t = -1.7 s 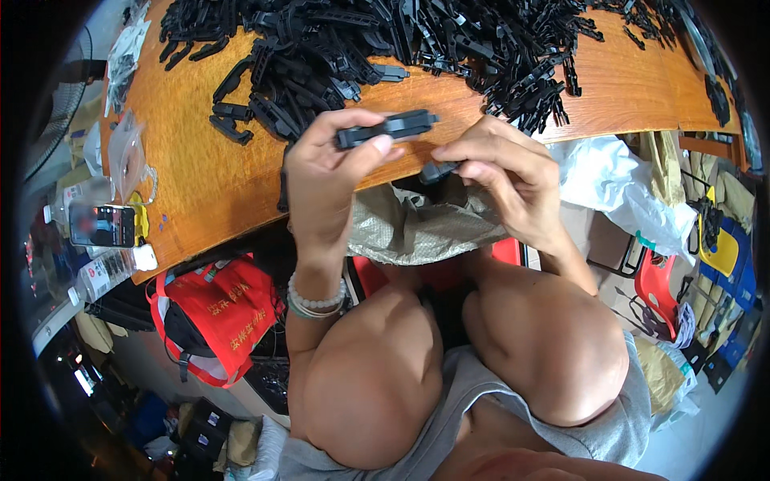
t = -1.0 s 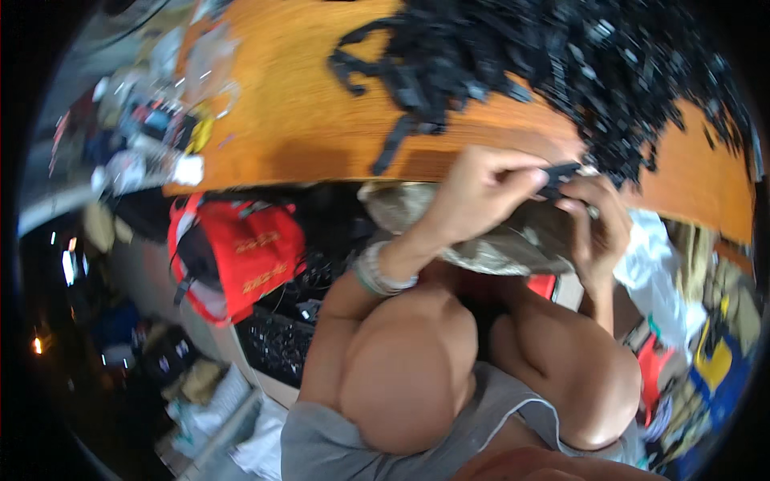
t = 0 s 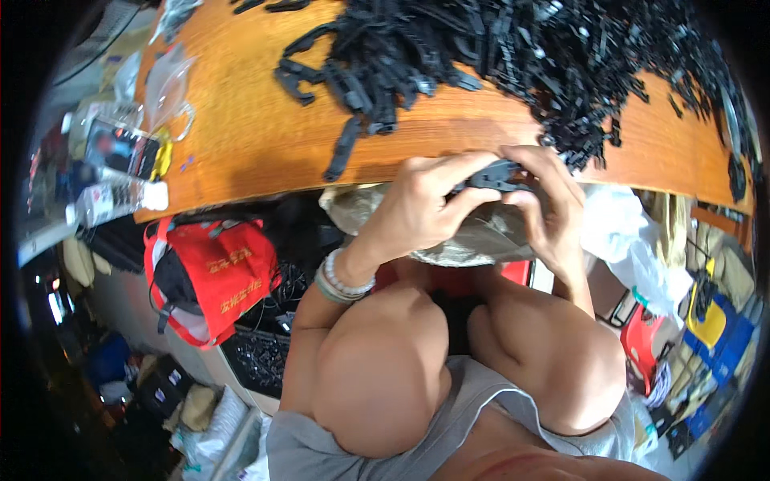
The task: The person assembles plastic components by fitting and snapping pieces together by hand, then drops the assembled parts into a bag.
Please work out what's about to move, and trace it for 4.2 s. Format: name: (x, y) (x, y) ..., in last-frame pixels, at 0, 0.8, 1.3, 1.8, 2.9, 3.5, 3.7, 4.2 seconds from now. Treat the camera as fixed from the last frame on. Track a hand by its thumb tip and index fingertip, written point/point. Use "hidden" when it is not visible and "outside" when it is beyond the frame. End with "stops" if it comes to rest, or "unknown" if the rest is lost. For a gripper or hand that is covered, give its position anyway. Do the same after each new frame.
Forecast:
black plastic housing: (343, 149) (360, 137) (309, 127) (426, 153) (493, 188) (486, 201) hidden hidden
black plastic lever: hidden (562, 161) (525, 151) (523, 144) (511, 200) (508, 204) hidden hidden
left hand: (489, 192)/(491, 159) (378, 158)/(359, 144) (315, 135)/(304, 135) (394, 127)/(417, 126) (487, 207)/(492, 175) (481, 212)/(490, 180) (403, 74)/(421, 49) (408, 44)/(404, 31)
right hand: (508, 189)/(509, 150) (537, 220)/(528, 201) (537, 163)/(541, 135) (528, 154)/(542, 137) (501, 206)/(509, 164) (504, 212)/(507, 185) (506, 211)/(506, 195) (538, 150)/(537, 130)

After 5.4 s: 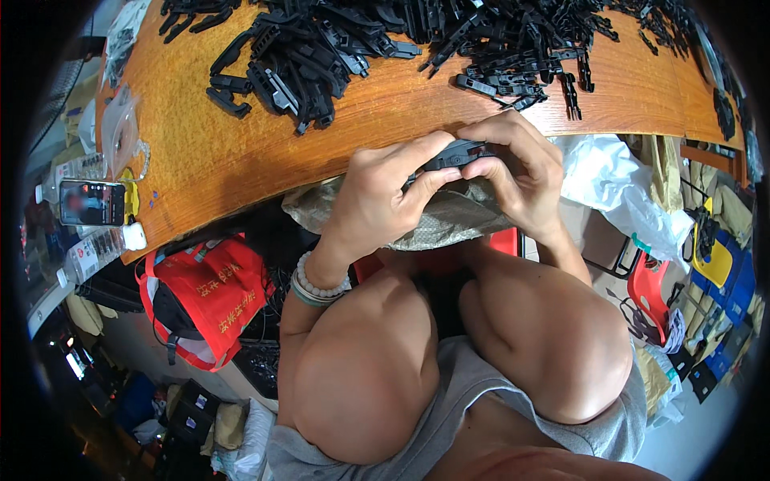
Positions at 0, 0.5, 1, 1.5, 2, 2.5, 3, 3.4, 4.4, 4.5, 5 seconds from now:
black plastic housing: hidden hidden (357, 37) (432, 139) (443, 130) (445, 150) hidden hidden hidden hidden hidden
black plastic lever: (476, 85) (476, 85) (461, 96) (437, 163) (450, 150) (474, 150) hidden hidden hidden hidden hidden
black plastic housing: (401, 49) (401, 49) (401, 49) (401, 49) (401, 49) (401, 49) (401, 49) (407, 57) (406, 87) (414, 92) (441, 120)
black plastic lever: hidden hidden hidden (528, 100) (528, 100) (528, 100) (528, 100) (509, 94) (509, 99) (493, 107) (463, 135)
left hand: (448, 174)/(446, 138) (386, 97)/(387, 72) (344, 41)/(363, 29) (386, 139)/(416, 132) (435, 149)/(436, 120) (444, 170)/(443, 134) (421, 127)/(421, 98) (377, 60)/(397, 35) (377, 92)/(386, 93) (387, 92)/(399, 85) (438, 129)/(444, 104)
right hand: (462, 162)/(467, 131) (466, 177)/(463, 147) (469, 108)/(469, 89) (452, 164)/(447, 146) (459, 154)/(462, 138) (460, 162)/(466, 129) (467, 178)/(467, 153) (519, 121)/(517, 102) (515, 99)/(512, 75) (516, 102)/(503, 82) (474, 138)/(467, 125)

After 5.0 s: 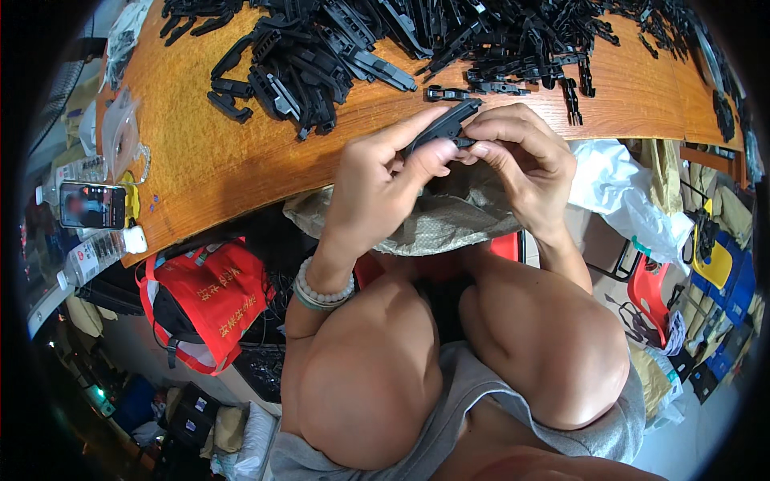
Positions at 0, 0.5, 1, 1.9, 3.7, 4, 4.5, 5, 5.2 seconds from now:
black plastic housing: (444, 126) (452, 147) (441, 165) hidden hidden hidden hidden hidden hidden
black plastic lever: (466, 142) (479, 157) (472, 163) hidden hidden hidden hidden hidden hidden
black plastic housing: (386, 71) (386, 71) (386, 71) (374, 126) (452, 165) hidden hidden hidden hidden
black plastic lever: (449, 94) (449, 94) (449, 94) (449, 91) (482, 162) hidden hidden hidden hidden
black plastic housing: hidden hidden hidden hidden hidden hidden (426, 99) (433, 125) (438, 127)
black plastic lever: hidden hidden hidden hidden (487, 83) (489, 83) (485, 86) (455, 142) (445, 138)
left hand: (441, 135)/(447, 110) (446, 165)/(450, 129) (443, 178)/(446, 146) (358, 118)/(361, 111) (445, 168)/(453, 144) (414, 35)/(383, 44) (417, 101)/(417, 101) (415, 125)/(430, 112) (416, 125)/(435, 115)
right hand: (476, 144)/(470, 132) (466, 164)/(465, 122) (468, 164)/(470, 135) (471, 108)/(477, 96) (479, 166)/(476, 141) (510, 97)/(513, 84) (514, 114)/(506, 91) (480, 148)/(461, 134) (474, 157)/(460, 145)

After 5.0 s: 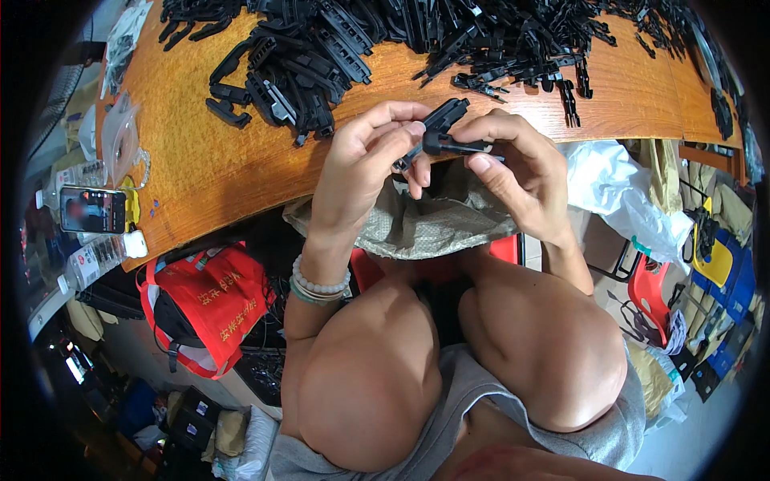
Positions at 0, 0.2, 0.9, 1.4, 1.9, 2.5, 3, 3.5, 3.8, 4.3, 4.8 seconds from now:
black plastic housing: (433, 129) (438, 130) (440, 135) (450, 151) hidden hidden hidden hidden hidden hidden hidden
black plastic lever: (455, 146) (444, 142) (457, 147) (479, 147) hidden hidden hidden hidden hidden hidden hidden
left hand: (415, 128)/(430, 115) (416, 129)/(435, 118) (441, 163)/(440, 130) (450, 170)/(447, 136) (202, 170)/(211, 156) (93, 202)/(96, 205) (151, 125)/(149, 119) (200, 100)/(201, 111) (185, 109)/(194, 120) (185, 108)/(199, 121) (204, 100)/(203, 111)
right hand: (480, 152)/(461, 137) (474, 160)/(460, 149) (466, 152)/(465, 125) (476, 155)/(476, 129) (476, 185)/(472, 168) unknown

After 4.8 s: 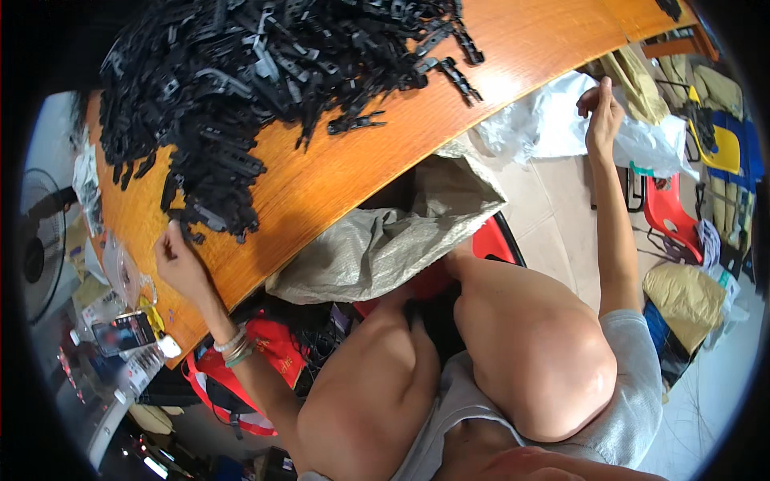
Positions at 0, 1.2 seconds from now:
left hand: (168, 226)/(173, 231) (344, 211)/(350, 186)
right hand: (601, 83)/(580, 95) (371, 200)/(360, 193)

